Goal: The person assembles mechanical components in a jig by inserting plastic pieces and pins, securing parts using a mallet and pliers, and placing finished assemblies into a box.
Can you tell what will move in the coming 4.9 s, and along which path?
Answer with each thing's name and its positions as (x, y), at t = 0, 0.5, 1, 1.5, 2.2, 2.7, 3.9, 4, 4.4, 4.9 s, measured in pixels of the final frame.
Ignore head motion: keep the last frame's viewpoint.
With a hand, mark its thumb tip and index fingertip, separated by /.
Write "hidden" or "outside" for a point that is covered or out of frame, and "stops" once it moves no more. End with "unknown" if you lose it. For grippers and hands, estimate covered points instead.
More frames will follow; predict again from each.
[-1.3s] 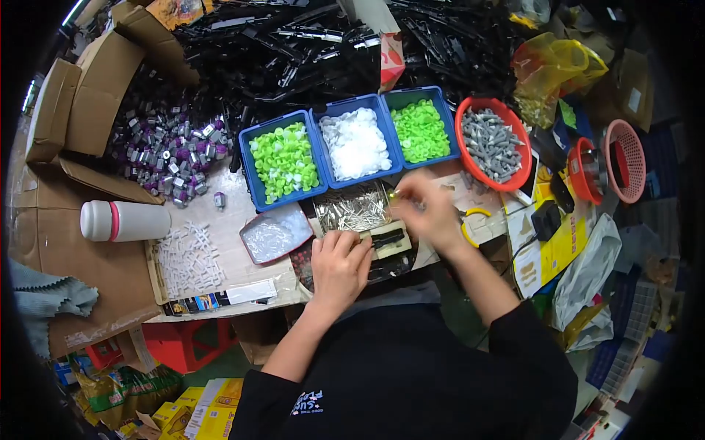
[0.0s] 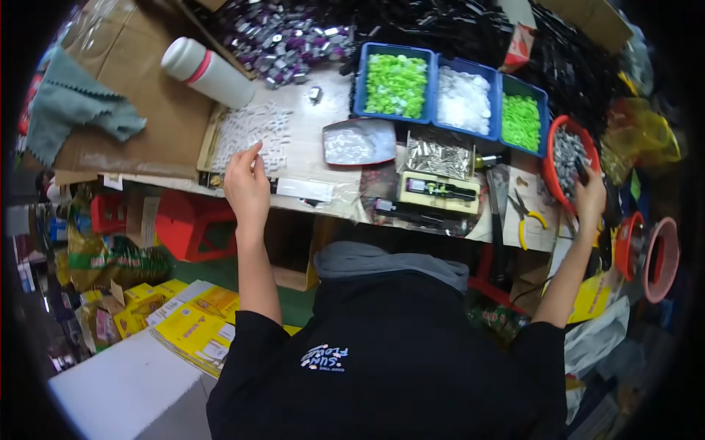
black plastic casing half: (582, 173) (591, 179) (561, 201) (538, 210) (453, 212) (490, 208) (482, 191) (481, 194) (497, 187) (495, 198)
grey plastic piece: hidden hidden hidden (520, 182) (427, 178) (452, 210) (456, 193) (456, 193) (464, 192) (464, 192)
small white plastic rod: hidden hidden (282, 134) (362, 140) (404, 173) (437, 203) (442, 189) stops
left hand: (257, 159)/(258, 144) (286, 108)/(285, 103) (301, 123)/(306, 113) (363, 146)/(363, 125) (390, 170)/(367, 152) (435, 211)/(432, 190) (427, 197)/(442, 190) (428, 195)/(442, 190) (426, 190)/(435, 184) (432, 195)/(431, 194)
right hand: (576, 175)/(583, 166) (581, 174)/(589, 168) (555, 189)/(559, 174) (527, 192)/(530, 182) (438, 188)/(440, 180) (465, 210)/(460, 210) (464, 190)/(477, 188) (463, 195)/(481, 189) (492, 197)/(505, 176) (482, 203)/(497, 179)

